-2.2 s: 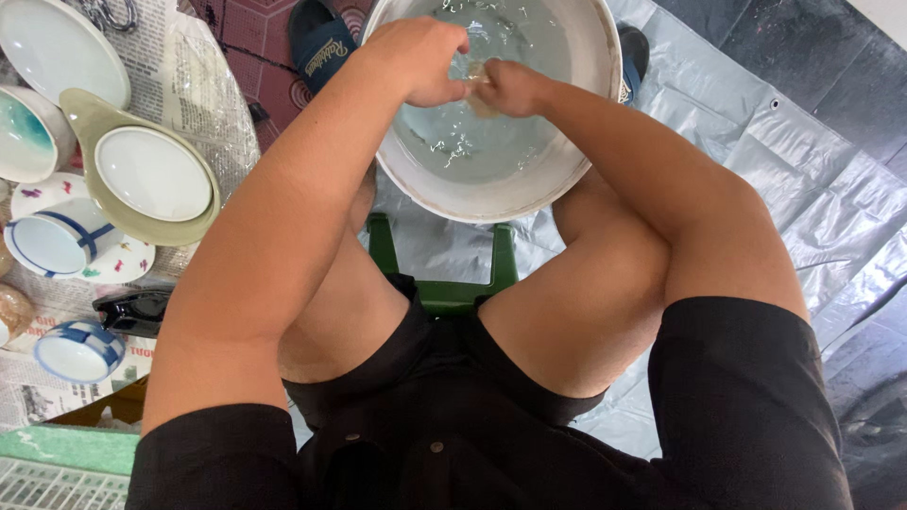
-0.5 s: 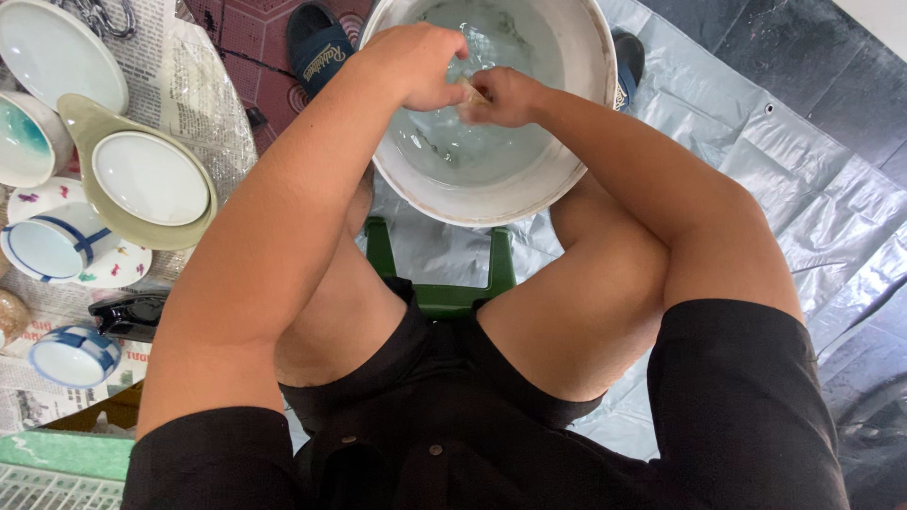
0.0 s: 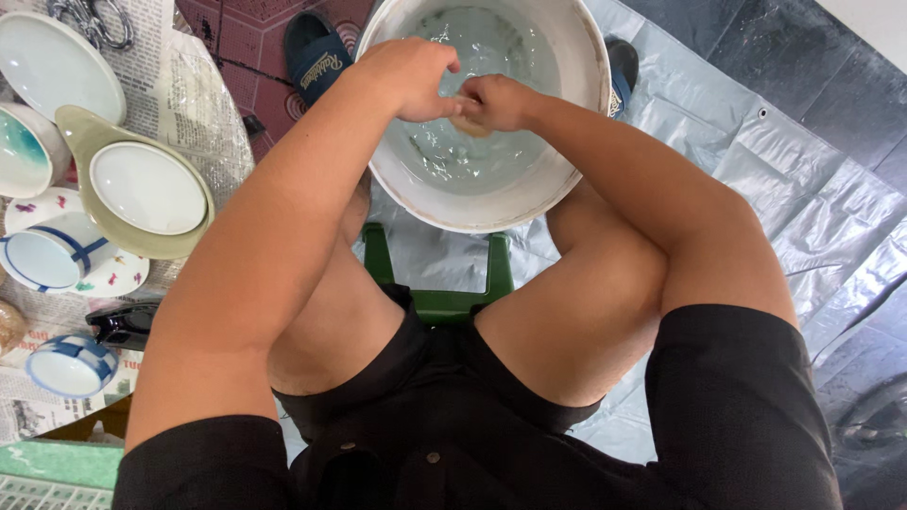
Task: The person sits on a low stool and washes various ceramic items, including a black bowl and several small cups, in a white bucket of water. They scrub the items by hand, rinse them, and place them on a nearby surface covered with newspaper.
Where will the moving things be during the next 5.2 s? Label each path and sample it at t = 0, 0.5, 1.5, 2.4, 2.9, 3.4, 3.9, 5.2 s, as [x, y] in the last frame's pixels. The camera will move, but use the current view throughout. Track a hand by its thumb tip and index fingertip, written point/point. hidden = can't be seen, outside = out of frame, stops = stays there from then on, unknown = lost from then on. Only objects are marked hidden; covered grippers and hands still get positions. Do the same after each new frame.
small tan cup with white interior: [469, 116] [471, 98] [480, 67] [430, 82] [464, 91] [474, 58] [481, 56] [472, 43]
left hand: [451, 114]/[450, 66] [449, 143]/[489, 50] [469, 115]/[485, 34] [433, 110]/[438, 94] [445, 124]/[482, 57] [464, 100]/[477, 24] [480, 104]/[487, 18] [451, 92]/[463, 6]
right hand: [464, 110]/[471, 106] [503, 115]/[495, 117] [465, 144]/[465, 80] [512, 63]/[508, 69] [504, 91]/[499, 86] [478, 116]/[469, 86] [485, 111]/[483, 83] [544, 96]/[525, 73]

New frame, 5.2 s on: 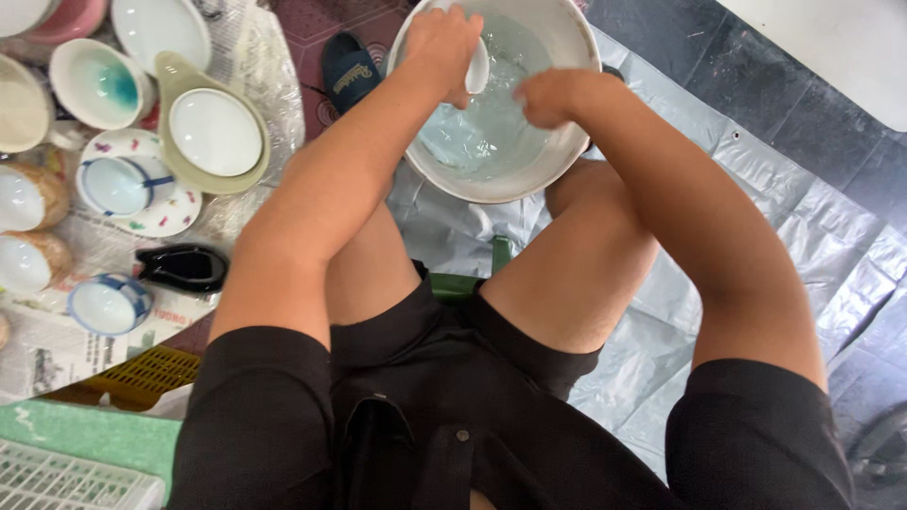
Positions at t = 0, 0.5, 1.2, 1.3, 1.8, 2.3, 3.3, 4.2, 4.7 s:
small tan cup with white interior: [473, 65] [487, 71] [246, 124] [173, 195] [92, 344] [94, 346] [95, 319] stops
small tan cup with white interior: [30, 262] [30, 262] [30, 262] [30, 262] [30, 262] [30, 262] [46, 312] [380, 67] [503, 70]
left hand: [454, 103]/[467, 34] [473, 82]/[478, 67] [288, 163]/[193, 112] [220, 221]/[111, 189] [138, 339]/[40, 348] [143, 339]/[35, 353] [56, 339]/[50, 338] [331, 157]/[339, 152] outside
right hand: [533, 106]/[517, 90] [527, 53]/[518, 32] [373, 118]/[352, 83] [309, 167]/[282, 133] [166, 394]/[130, 389] [183, 374]/[151, 367] [197, 376]/[173, 368] [380, 40]/outside [519, 66]/[501, 38]

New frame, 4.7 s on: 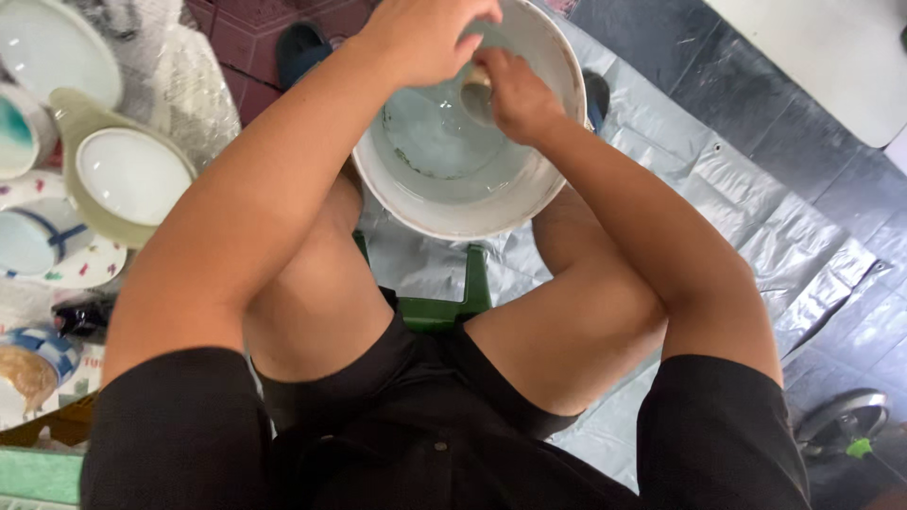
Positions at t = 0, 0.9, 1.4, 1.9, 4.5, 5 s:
small tan cup with white interior: [480, 93] [469, 86] [457, 68] [457, 78] [458, 69] [464, 69]
left hand: [483, 38]/[494, 16] [442, 136]/[475, 14] [445, 108]/[449, 46] [438, 117]/[466, 40] [459, 98]/[450, 70] unknown
right hand: [498, 93]/[479, 62] [491, 74]/[469, 40] unknown

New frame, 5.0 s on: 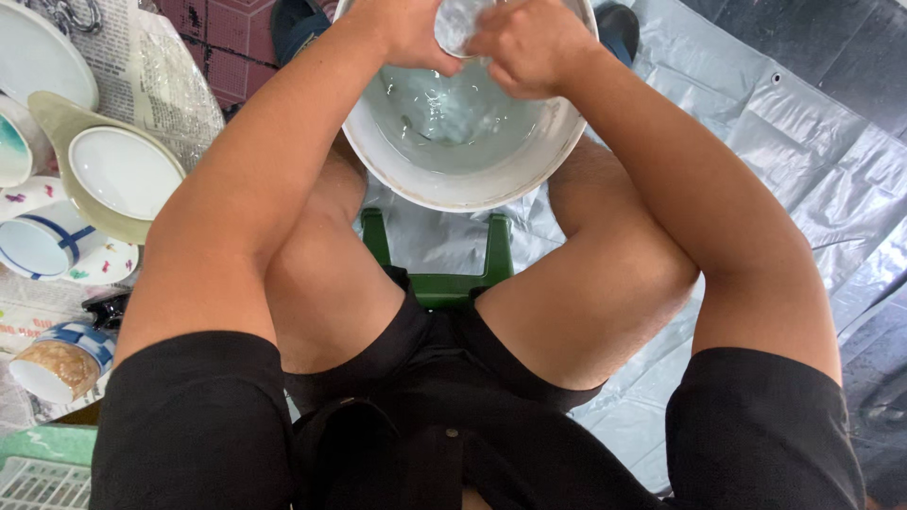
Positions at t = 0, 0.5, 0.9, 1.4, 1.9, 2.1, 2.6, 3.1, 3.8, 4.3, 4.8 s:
small tan cup with white interior: [454, 26] [461, 25] [435, 57] [436, 73] [441, 75] [428, 87] [468, 53] [470, 52] [494, 91] [493, 88] [479, 85]
right hand: [498, 65]/[472, 44] [499, 42]/[472, 36] [506, 15]/[470, 5] [500, 23]/[473, 11] [504, 34]/[473, 4] [505, 31]/outside [498, 26]/[481, 3] [453, 34]/[460, 45] [466, 94]/[493, 70] [465, 83]/[490, 76] [464, 77]/[481, 70]

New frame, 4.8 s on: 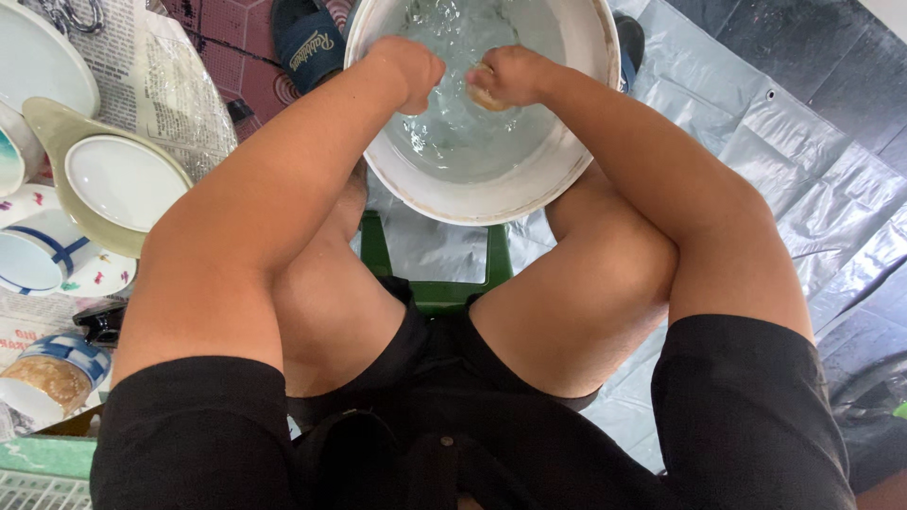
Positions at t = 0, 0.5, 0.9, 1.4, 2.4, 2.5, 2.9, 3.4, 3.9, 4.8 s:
small tan cup with white interior: [486, 91] [481, 83] [480, 92] [483, 87] [468, 93] [466, 96] [470, 80] [477, 67] [472, 73] [436, 50]
left hand: [409, 97]/[426, 84] [411, 99]/[424, 86] [410, 98]/[428, 86] [409, 98]/[422, 85] [456, 130]/[473, 60] [464, 131]/[483, 50] [464, 119]/[472, 43] [464, 115]/[486, 43] [458, 114]/[477, 40] [431, 73]/[438, 53]
right hand: [471, 82]/[489, 75] [476, 88]/[486, 77] [466, 96]/[480, 85] [467, 93]/[483, 81] [463, 106]/[470, 94] [466, 115]/[463, 100] [487, 116]/[462, 86] [494, 119]/[458, 86] [498, 116]/[451, 102] [514, 64]/[487, 39]

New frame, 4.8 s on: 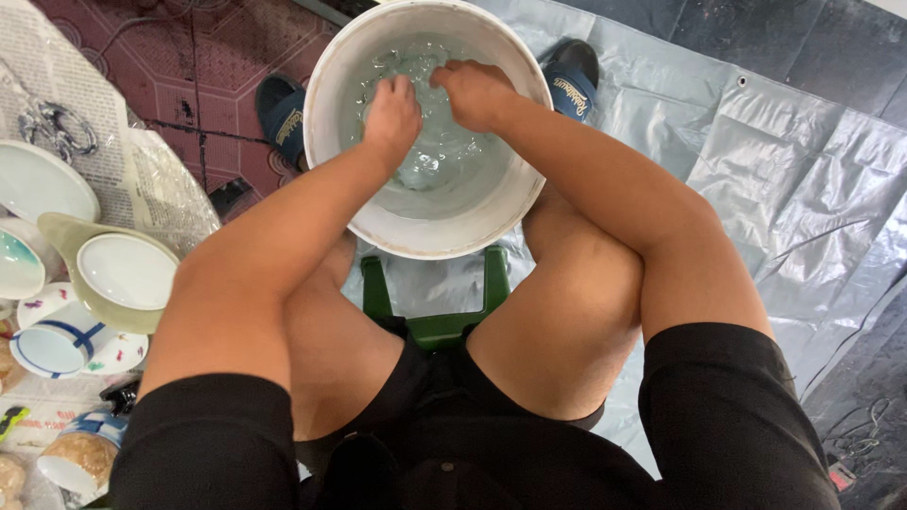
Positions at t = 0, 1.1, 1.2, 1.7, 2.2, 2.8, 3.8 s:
small tan cup with white interior: [397, 102] [410, 78] [414, 75] [398, 97] [365, 96] [389, 92] outside
left hand: [395, 123]/[399, 105] [416, 122]/[412, 49] [414, 124]/[412, 48] [390, 133]/[393, 58] [385, 102]/[385, 81] [405, 146]/[345, 64] outside
right hand: [464, 102]/[436, 85] [445, 105]/[409, 88] [447, 114]/[397, 100] [454, 93]/[419, 90] [448, 96]/[425, 87] [441, 132]/[413, 109] [169, 470]/[108, 490]

